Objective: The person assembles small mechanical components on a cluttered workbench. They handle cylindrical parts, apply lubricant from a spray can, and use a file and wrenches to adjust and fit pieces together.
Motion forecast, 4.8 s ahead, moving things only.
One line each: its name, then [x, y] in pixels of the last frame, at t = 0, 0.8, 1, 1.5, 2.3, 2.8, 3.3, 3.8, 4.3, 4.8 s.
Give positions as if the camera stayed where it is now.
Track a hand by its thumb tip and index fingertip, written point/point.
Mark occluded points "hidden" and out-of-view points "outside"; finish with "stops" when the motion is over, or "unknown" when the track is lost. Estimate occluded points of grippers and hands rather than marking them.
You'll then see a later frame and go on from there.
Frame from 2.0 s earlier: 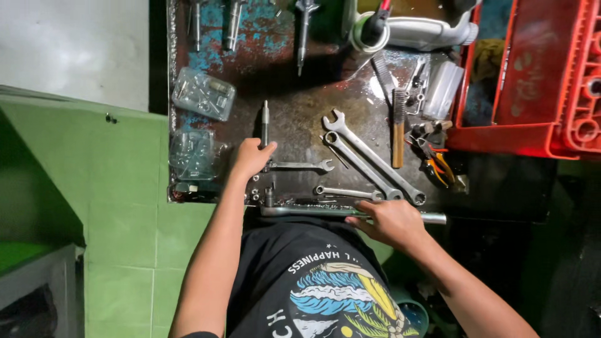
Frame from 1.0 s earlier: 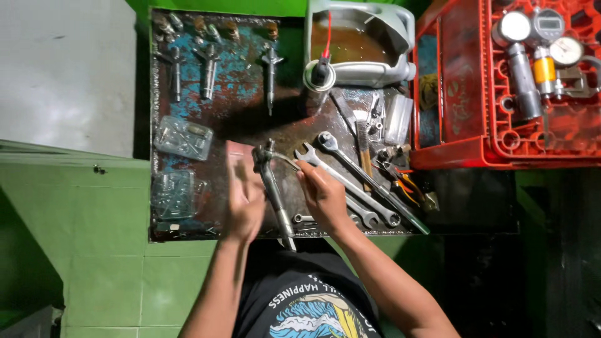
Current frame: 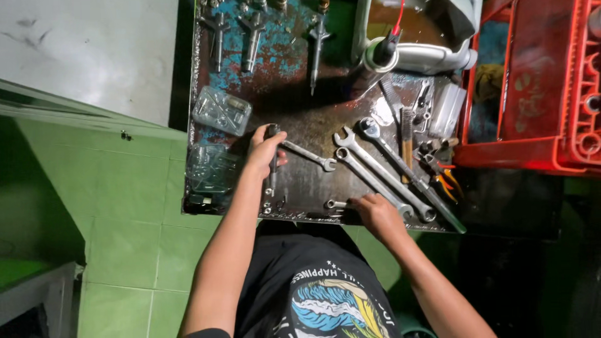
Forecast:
steel fuel injector: [272, 161] [277, 159] [276, 160] [275, 155] [278, 148] stops
small combination wrench: [355, 205] [282, 212] [271, 214] [266, 210] [287, 176] [289, 175] [292, 173] [293, 179] hidden hidden
right hand: [358, 206]/[353, 204] [297, 221]/[292, 207] [288, 214]/[296, 216] [293, 199]/[292, 207] [294, 188]/[310, 186] [292, 196]/[300, 195] [296, 192]/[312, 190] [301, 199]/[311, 197] [300, 200]/[302, 200] [297, 203]/[299, 202]

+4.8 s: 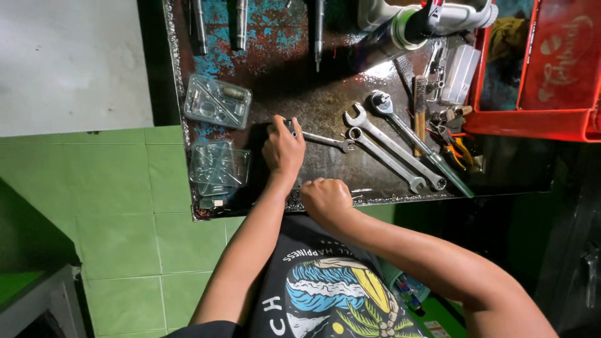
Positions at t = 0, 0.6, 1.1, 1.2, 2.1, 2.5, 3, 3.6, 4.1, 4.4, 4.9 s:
steel fuel injector: [290, 140] [291, 141] [290, 141] [290, 140] [290, 139] [289, 139] [285, 162] [284, 159] [283, 160] [289, 145] [292, 144]
small combination wrench: hidden [316, 195] [312, 183] [313, 183] hidden hidden [319, 191] [313, 198] [309, 197] [313, 197] [320, 178]
large combination wrench: [387, 161] [387, 161] [387, 161] [387, 161] [387, 161] [387, 161] [383, 160] [415, 196] [405, 193] [407, 194] [402, 190]
left hand: [295, 121]/[285, 123] [296, 123]/[285, 125] [295, 123]/[284, 125] [296, 123]/[284, 123] [294, 121]/[284, 123] [294, 123]/[282, 123] [278, 180]/[264, 158] [281, 191]/[276, 163] [276, 194]/[272, 166] [307, 125]/[279, 114] [299, 125]/[284, 129]
right hand: [313, 194]/[314, 193] [318, 189]/[327, 186] [308, 191]/[327, 185] [311, 190]/[327, 185] [314, 194]/[318, 191] [312, 190]/[318, 187] [392, 175]/[394, 160] [410, 204]/[412, 213] [407, 204]/[435, 193] [407, 202]/[432, 197] [406, 196]/[426, 181]

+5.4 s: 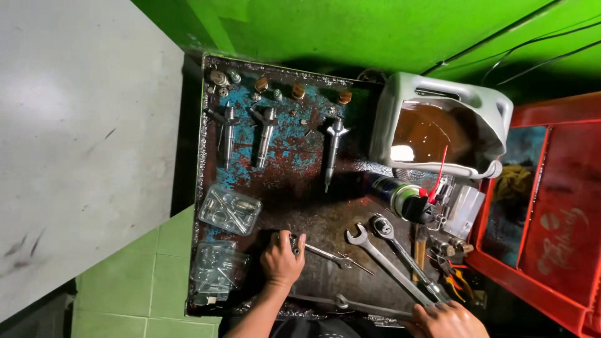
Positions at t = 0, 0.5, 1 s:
small open-end wrench: [323, 253] [323, 242] [320, 241]
large combination wrench: [393, 313] [368, 270] [367, 277]
right hand: [403, 321]/[422, 313] [388, 278]/[386, 264] [382, 294]/[388, 285]

